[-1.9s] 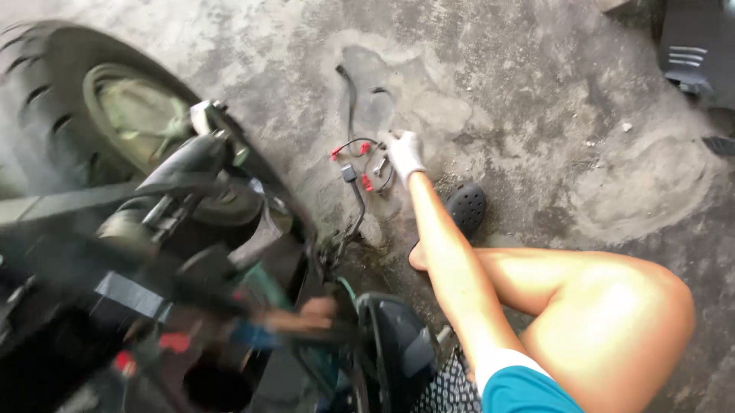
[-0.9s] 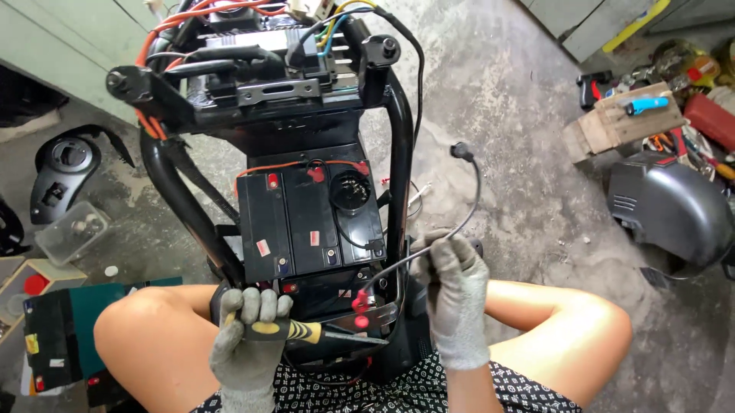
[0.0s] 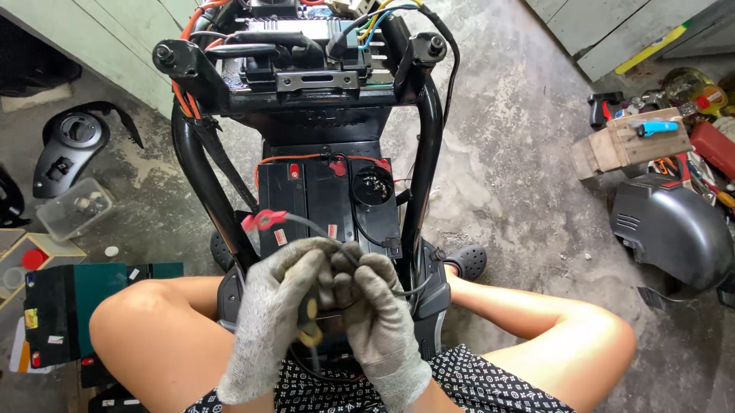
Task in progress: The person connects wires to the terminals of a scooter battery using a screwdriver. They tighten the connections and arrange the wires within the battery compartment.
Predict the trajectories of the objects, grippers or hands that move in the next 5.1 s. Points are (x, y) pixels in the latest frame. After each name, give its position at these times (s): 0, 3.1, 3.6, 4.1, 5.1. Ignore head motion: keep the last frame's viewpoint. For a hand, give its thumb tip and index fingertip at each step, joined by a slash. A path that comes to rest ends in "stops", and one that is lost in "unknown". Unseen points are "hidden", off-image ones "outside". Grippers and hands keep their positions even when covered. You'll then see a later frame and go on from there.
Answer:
black wire with red and black caps: (339, 245) (447, 201) stops
dark jumper wire with one red cap: hidden (425, 190) (493, 136) (432, 279) (229, 319)
right hand: (365, 279)/(368, 262) (413, 194)/(412, 197) (455, 171)/(455, 181) (455, 231)/(449, 230) (292, 238)/(301, 224)

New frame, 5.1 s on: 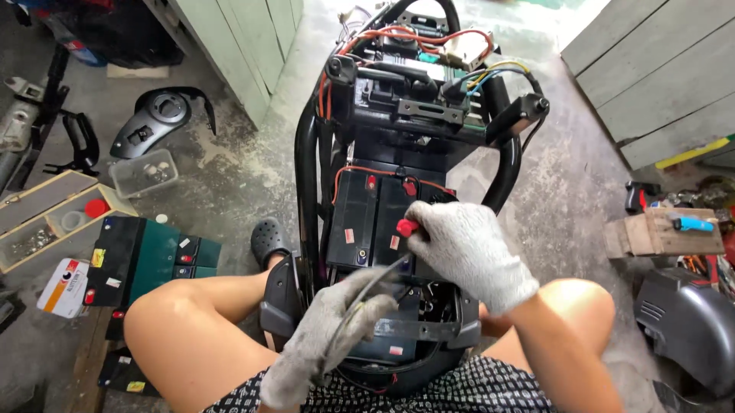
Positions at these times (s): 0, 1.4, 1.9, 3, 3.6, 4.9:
yellow-handled screwdriver: hidden (353, 305) (408, 239) (379, 197) (390, 171) hidden
dark jumper wire with one red cap: (373, 285) (397, 213) (382, 195) (371, 197) stops
left hand: (389, 299)/(391, 278) (411, 251)/(413, 251) (440, 239)/(425, 205) (448, 216)/(444, 213) (450, 215)/(446, 212) (480, 257)/(477, 239)
right hand: (410, 235)/(416, 226) (438, 293)/(442, 278) (416, 277)/(420, 268) (436, 225)/(490, 189) (432, 226)/(481, 192) (477, 267)/(470, 251)

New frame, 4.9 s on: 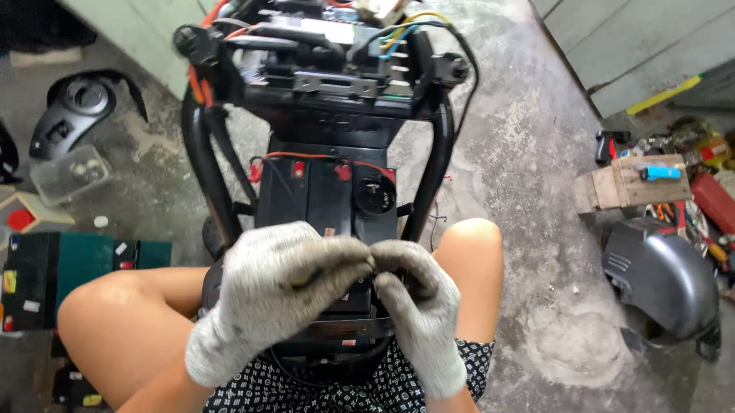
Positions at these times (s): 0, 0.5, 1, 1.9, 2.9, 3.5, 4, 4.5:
dark jumper wire with one red cap: (289, 197) (289, 197) (289, 197) (291, 216) (292, 207) (293, 206) (298, 211) (286, 195)
small terminal screw: (371, 262) (294, 310) (265, 295) hidden (336, 267) (339, 254) stops
left hand: (363, 271)/(356, 251) (270, 326)/(254, 303) (239, 325)/(223, 304) (290, 287)/(287, 274) (324, 274)/(328, 262) (321, 267)/(324, 248) (208, 239)/(236, 215) (311, 221)/(316, 208)
right hand: (380, 273)/(379, 253) (309, 316)/(304, 296) (286, 306)/(279, 290) (325, 287)/(328, 252) (339, 280)/(346, 268) (341, 276)/(346, 263) (346, 266)/(351, 255) (343, 266)/(347, 254)

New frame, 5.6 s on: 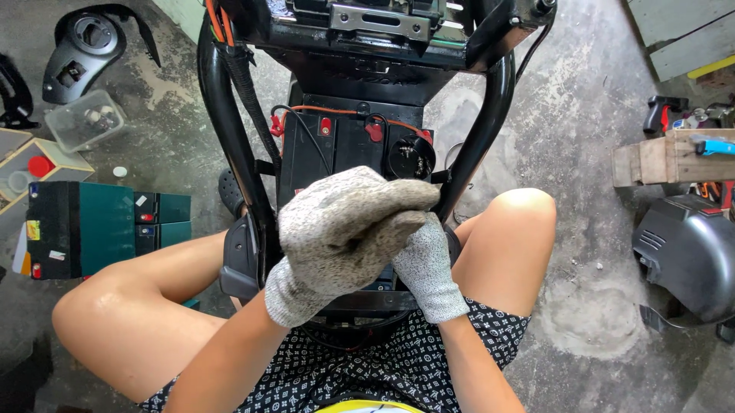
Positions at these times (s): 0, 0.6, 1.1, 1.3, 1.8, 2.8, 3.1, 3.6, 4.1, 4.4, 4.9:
dark jumper wire with one red cap: (318, 151) (320, 149) (313, 126) (313, 122) (302, 130) hidden hidden hidden hidden hidden hidden
left hand: (428, 215)/(426, 185) (420, 257)/(396, 237) (441, 256)/(398, 219) (397, 268)/(403, 236) (392, 260)/(403, 224) (390, 271)/(416, 242) (415, 229)/(385, 224) (405, 242)/(400, 221) (393, 241)/(398, 216) (421, 256)/(405, 214) (403, 224)/(372, 211)
right hand: (389, 239)/(401, 222) (392, 236)/(399, 219) (392, 230)/(397, 217) (393, 225)/(396, 217) (386, 224)/(389, 208) (374, 234)/(374, 217) stops

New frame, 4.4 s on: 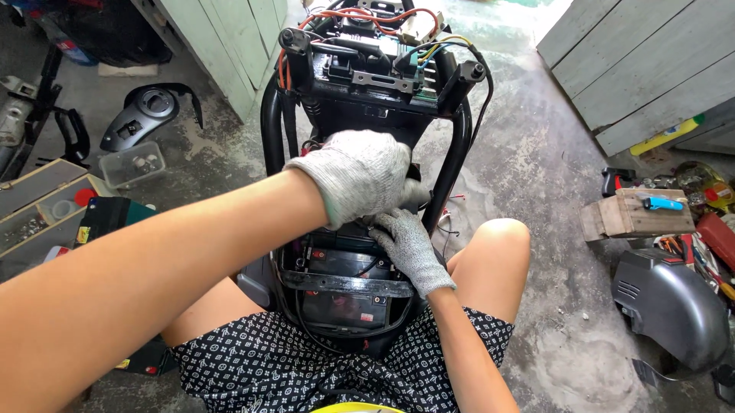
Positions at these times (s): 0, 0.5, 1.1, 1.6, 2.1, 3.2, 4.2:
yellow-handled screwdriver: hidden (368, 210) hidden hidden (390, 178) (391, 174) (383, 193)
left hand: (406, 210)/(394, 186) (393, 192)/(371, 188) (384, 203)/(387, 195) (392, 199)/(396, 188) (423, 168)/(421, 161) (415, 161)/(416, 162) (408, 197)/(411, 187)
right hand: (372, 235)/(371, 222) (373, 235)/(372, 221) (373, 232)/(372, 220) (374, 233)/(376, 223) (381, 243)/(385, 217) (379, 255)/(375, 238) (379, 239)/(372, 220)

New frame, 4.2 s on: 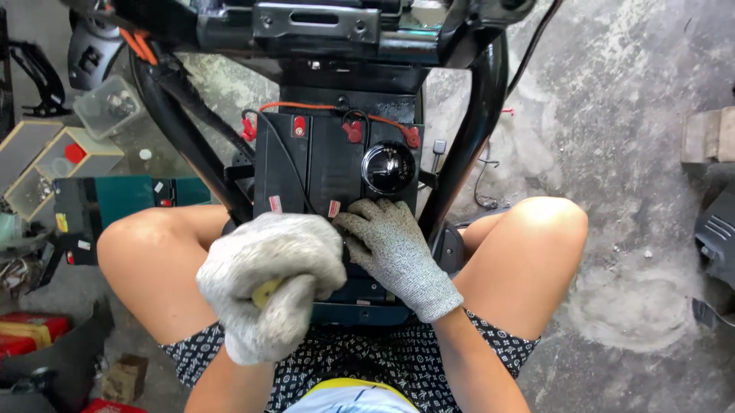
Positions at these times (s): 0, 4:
right hand: (345, 244)/(338, 218) (324, 224)/(347, 216)

